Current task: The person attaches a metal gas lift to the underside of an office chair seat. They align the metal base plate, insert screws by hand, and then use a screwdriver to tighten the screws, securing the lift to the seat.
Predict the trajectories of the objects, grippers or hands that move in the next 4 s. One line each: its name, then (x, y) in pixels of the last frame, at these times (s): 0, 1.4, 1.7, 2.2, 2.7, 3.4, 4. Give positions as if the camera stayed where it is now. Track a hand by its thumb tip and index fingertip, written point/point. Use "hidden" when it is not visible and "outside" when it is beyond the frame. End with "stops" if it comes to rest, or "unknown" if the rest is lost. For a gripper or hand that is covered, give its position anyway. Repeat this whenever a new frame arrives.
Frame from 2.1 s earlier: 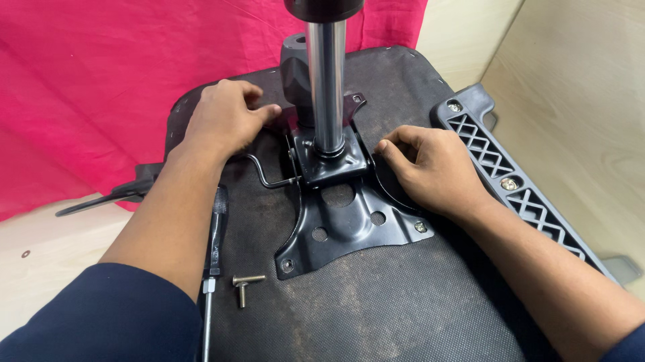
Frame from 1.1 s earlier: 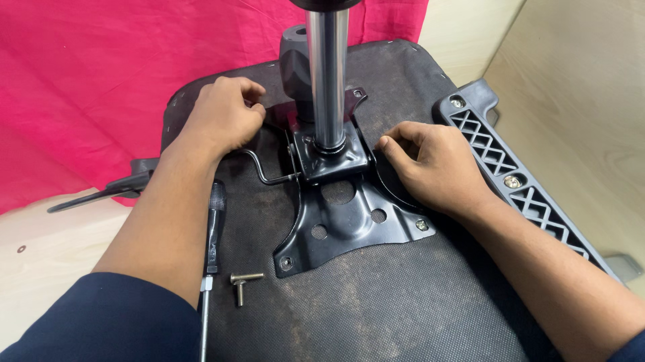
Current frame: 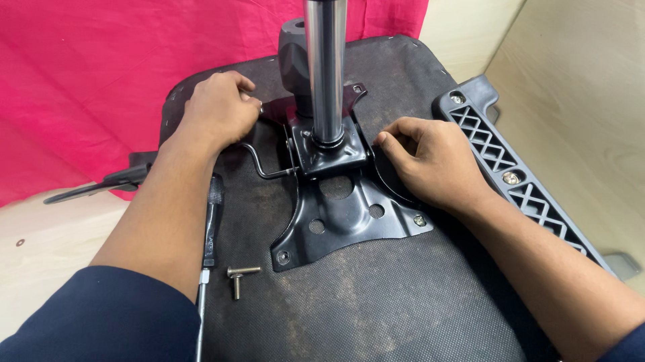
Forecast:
left hand: (256, 101)/(251, 96) (249, 105)/(253, 105) (263, 103)/(253, 94) (256, 99)/(261, 91) (262, 104)/(272, 99) (265, 87)/(258, 93) (268, 81)/(259, 96)
right hand: (380, 138)/(382, 140) (380, 139)/(382, 142) (380, 138)/(382, 139) (384, 146)/(385, 146) (378, 161)/(369, 160) (300, 237)/(304, 234) (258, 290)/(244, 270)

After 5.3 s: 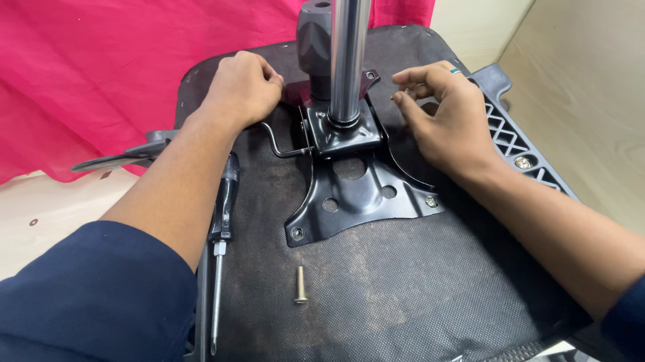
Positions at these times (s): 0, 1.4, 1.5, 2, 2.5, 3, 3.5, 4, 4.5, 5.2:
silver screw: (402, 93) (370, 68) (368, 67) (365, 70) (365, 70) (365, 70) (365, 70) hidden hidden hidden
left hand: (278, 78)/(273, 82) (280, 73)/(281, 80) (276, 75)/(277, 84) (282, 81)/(282, 85) stops
right hand: (397, 97)/(397, 84) (374, 67)/(367, 60) (372, 69)/(369, 60) (369, 68)/(366, 58) (365, 62)/(369, 51) (365, 73)/(371, 64) (368, 65)/(369, 59) (370, 64)/(372, 54) (365, 66)/(373, 66) (364, 66)/(363, 56)

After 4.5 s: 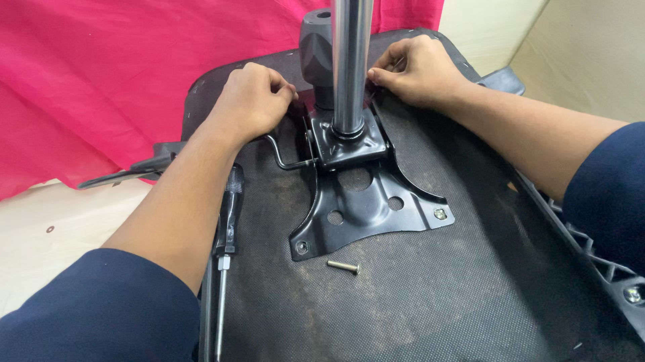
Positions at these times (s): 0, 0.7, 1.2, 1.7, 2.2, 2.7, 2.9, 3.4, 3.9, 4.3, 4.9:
right hand: (371, 74)/(379, 73) (370, 73)/(370, 64) (378, 73)/(376, 68) (374, 74)/(389, 74) (378, 68)/(373, 59) (377, 78)/(373, 71) (378, 78)/(375, 72) (374, 74)/(384, 71) (383, 48)/(392, 71) (388, 71)/(386, 68) (373, 77)/(383, 77)

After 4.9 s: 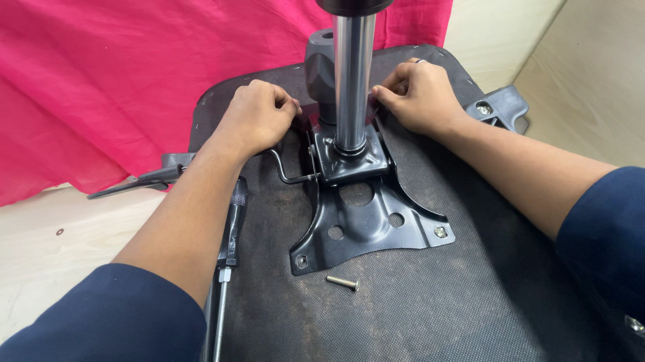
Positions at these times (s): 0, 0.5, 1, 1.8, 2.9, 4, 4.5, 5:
left hand: (289, 104)/(295, 109) (287, 105)/(295, 110) (289, 105)/(295, 108) (289, 104)/(295, 108) (287, 104)/(293, 109) (287, 104)/(294, 109) (288, 105)/(293, 110) (283, 112)/(282, 110)
right hand: (377, 92)/(387, 91) (377, 83)/(398, 91) (379, 91)/(381, 83) (378, 89)/(394, 92) (377, 86)/(394, 92) (383, 74)/(389, 90) (399, 90)/(380, 90) (403, 84)/(387, 92)

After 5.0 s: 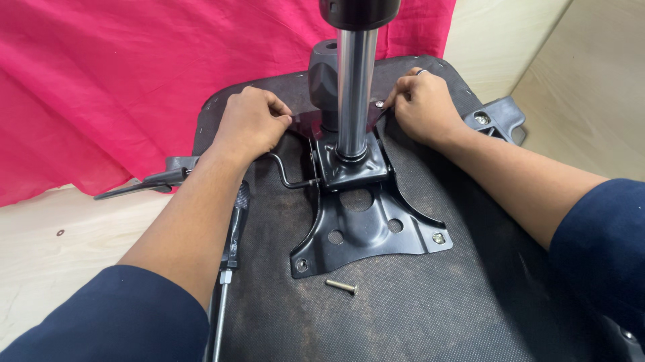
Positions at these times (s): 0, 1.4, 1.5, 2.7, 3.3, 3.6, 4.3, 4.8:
silver screw: (342, 286) (342, 286) (342, 286) (342, 286) (333, 291) (333, 277) (311, 252) (298, 260)
left hand: (286, 118)/(285, 117) (288, 113)/(284, 115) (288, 114)/(285, 115) (265, 172)/(268, 154) (289, 288)/(290, 265) (289, 294)/(291, 279) (288, 290)/(290, 274) (286, 284)/(290, 272)
right hand: (403, 94)/(388, 101) (383, 99)/(385, 97) (383, 99)/(386, 99) (387, 169)/(375, 174) (333, 332)/(333, 300) (340, 310)/(343, 295) (304, 277)/(304, 261) (295, 285)/(290, 274)

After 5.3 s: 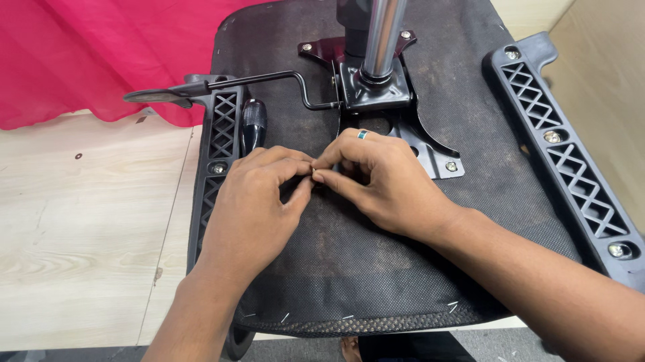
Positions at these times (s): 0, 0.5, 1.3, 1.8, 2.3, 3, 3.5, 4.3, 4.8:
silver screw: (314, 171) (316, 171) (318, 171) (321, 172) (324, 174) hidden hidden (328, 167) (326, 166)
left hand: (309, 183)/(313, 171) (284, 183)/(307, 175) (302, 189)/(311, 174) (308, 188)/(312, 175) (303, 182)/(310, 175) (302, 184)/(311, 172) (301, 185)/(312, 173) (294, 176)/(310, 173) (297, 176)/(312, 167)
right hand: (321, 182)/(320, 171) (327, 182)/(318, 174) (318, 193)/(335, 180) (322, 183)/(324, 179) (316, 191)/(332, 166) (321, 181)/(321, 171) (325, 183)/(323, 174) (313, 197)/(333, 170) (316, 190)/(339, 162)

